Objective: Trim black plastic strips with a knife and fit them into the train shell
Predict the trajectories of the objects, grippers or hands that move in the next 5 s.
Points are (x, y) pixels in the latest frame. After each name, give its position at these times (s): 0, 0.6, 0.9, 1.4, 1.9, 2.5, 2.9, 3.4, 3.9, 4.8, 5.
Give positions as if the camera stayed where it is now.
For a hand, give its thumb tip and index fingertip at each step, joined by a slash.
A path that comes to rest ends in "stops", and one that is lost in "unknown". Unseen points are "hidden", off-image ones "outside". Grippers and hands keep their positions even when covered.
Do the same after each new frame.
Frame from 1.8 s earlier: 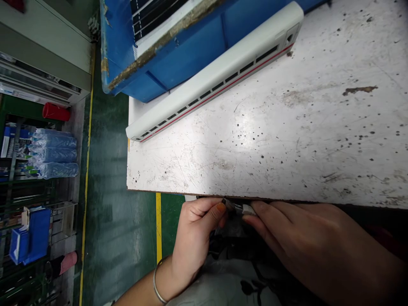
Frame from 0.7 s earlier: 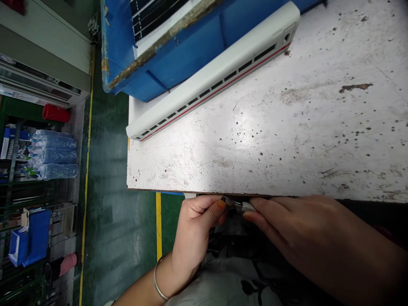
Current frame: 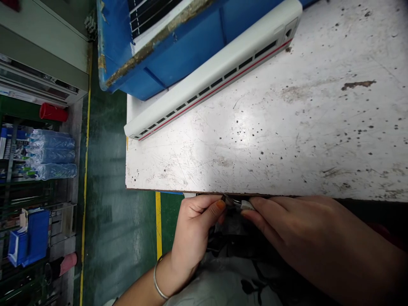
long black plastic strip: (224, 200) (224, 200) (224, 200) (224, 199) (223, 199) (218, 201) (186, 271) (175, 246) hidden hidden hidden
utility knife with pale handle: (247, 205) (246, 205) (247, 206) (246, 205) (247, 205) (246, 205) (254, 215) (261, 240) (298, 259) (279, 243) (276, 232)
left hand: (226, 200)/(218, 224) (226, 199)/(217, 224) (226, 199)/(219, 224) (225, 199)/(218, 224) (225, 198)/(219, 223) (220, 198)/(230, 216) (205, 214)/(223, 238) (180, 257)/(201, 249) unknown
right hand: (262, 214)/(252, 229) (263, 212)/(253, 229) (262, 218)/(253, 232) (256, 213)/(253, 227) (251, 217)/(253, 231) (252, 213)/(258, 228) (256, 219)/(287, 254) (261, 243)/(278, 271) (288, 261)/(292, 275) (264, 237)/(260, 244) (262, 224)/(252, 229)

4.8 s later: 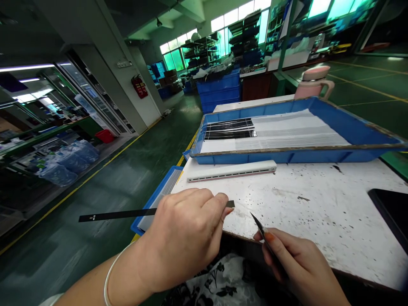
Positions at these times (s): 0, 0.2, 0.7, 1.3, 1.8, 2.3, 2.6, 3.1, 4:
long black plastic strip: (155, 212) (157, 211) (159, 209) (244, 249) (242, 242) stops
utility knife with pale handle: (269, 247) (269, 246) (267, 244) (272, 259) (264, 256) (261, 251) stops
left hand: (226, 208)/(224, 208) (228, 210)/(228, 207) (226, 208)/(227, 207) (246, 250)/(247, 270) (246, 241)/(248, 256) (245, 241)/(236, 259) (246, 240)/(237, 258) (245, 241)/(237, 259) (246, 243)/(240, 262)
right hand: (263, 232)/(261, 259) (262, 231)/(257, 253) (260, 228)/(257, 253) (273, 262)/(266, 267) (265, 253)/(265, 267) (260, 246)/(266, 270) (260, 248)/(267, 271) (259, 248)/(260, 258) (261, 249)/(260, 261)

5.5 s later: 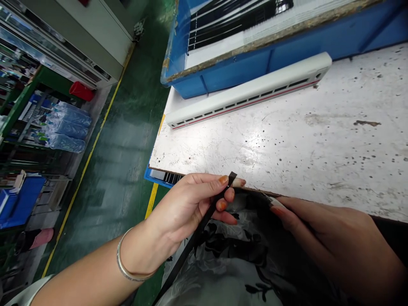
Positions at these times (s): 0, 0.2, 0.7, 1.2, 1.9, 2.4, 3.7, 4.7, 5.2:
long black plastic strip: (197, 235) (200, 228) (214, 220) (220, 210) (218, 207) stops
utility knife with pale handle: (276, 204) (276, 202) (265, 202) (255, 201) (254, 201) (254, 201) (254, 202) (253, 203) (253, 199)
left hand: (229, 183)/(243, 187) (232, 182)/(242, 190) (242, 190)/(243, 198) (238, 190)/(234, 206) stops
right hand: (279, 207)/(269, 211) (279, 207)/(282, 224) (269, 205)/(274, 227) (263, 204)/(260, 222) (267, 207)/(256, 227) (268, 204)/(261, 227) (265, 208)/(260, 227) (268, 225)/(260, 229) (265, 212)/(261, 230)

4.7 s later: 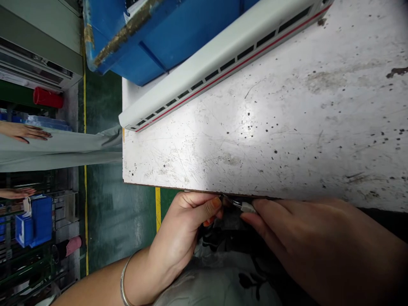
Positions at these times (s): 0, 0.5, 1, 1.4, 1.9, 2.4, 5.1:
long black plastic strip: (201, 229) (200, 231) (199, 231) (194, 245) outside outside (185, 248)
utility knife with pale handle: (247, 207) (247, 206) (246, 206) (246, 203) (272, 253) hidden (200, 255)
left hand: (225, 203)/(219, 221) (226, 202)/(222, 220) (227, 203)/(222, 219) (227, 204)/(229, 211) (207, 248)/(224, 272) outside (182, 256)/(195, 260)
right hand: (268, 236)/(259, 239) (262, 226)/(260, 243) (262, 227)/(256, 241) (249, 220)/(254, 231) (245, 258)/(233, 249) outside (185, 259)/(193, 238)

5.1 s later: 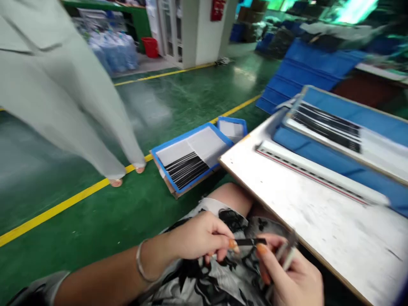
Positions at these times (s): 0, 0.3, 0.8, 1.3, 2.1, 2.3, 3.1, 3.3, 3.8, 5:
long black plastic strip: (242, 242) (229, 240) (230, 249) (230, 247) (230, 233) (233, 230) (239, 229) (238, 228) (235, 225) (265, 243)
utility knife with pale handle: (285, 255) (302, 266) (323, 284) outside outside (356, 305) (353, 299) (348, 294) (344, 289) (350, 275)
left hand: (236, 247)/(240, 260) (251, 249)/(243, 273) (269, 260)/(272, 269) (291, 282)/(301, 270) (299, 279)/(290, 281) (294, 274)/(290, 278) (288, 260)/(300, 261) (290, 256)/(292, 257) (285, 253)/(284, 253) (296, 232)/(290, 239)
right hand: (254, 249)/(259, 241) (271, 247)/(263, 243) (299, 264)/(283, 255) (321, 292)/(311, 278) (311, 285)/(309, 271) (309, 282)/(309, 269) (310, 274)/(313, 267) (307, 271)/(310, 266) (305, 268)/(306, 263) (347, 279)/(337, 256)

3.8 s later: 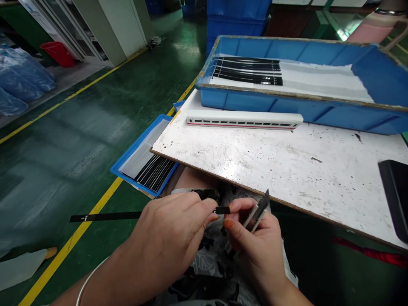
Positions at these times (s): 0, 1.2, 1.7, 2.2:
long black plastic strip: (149, 215) (203, 209) (210, 204) (211, 202)
utility knife with pale handle: (256, 217) (270, 199) (239, 202) (232, 198)
left hand: (208, 213)/(215, 211) (229, 185)/(232, 192) (227, 183)/(227, 189) (228, 182)/(225, 194)
right hand: (225, 217)/(230, 211) (268, 203)/(260, 188) (237, 233)/(241, 222) (230, 227)/(235, 214)

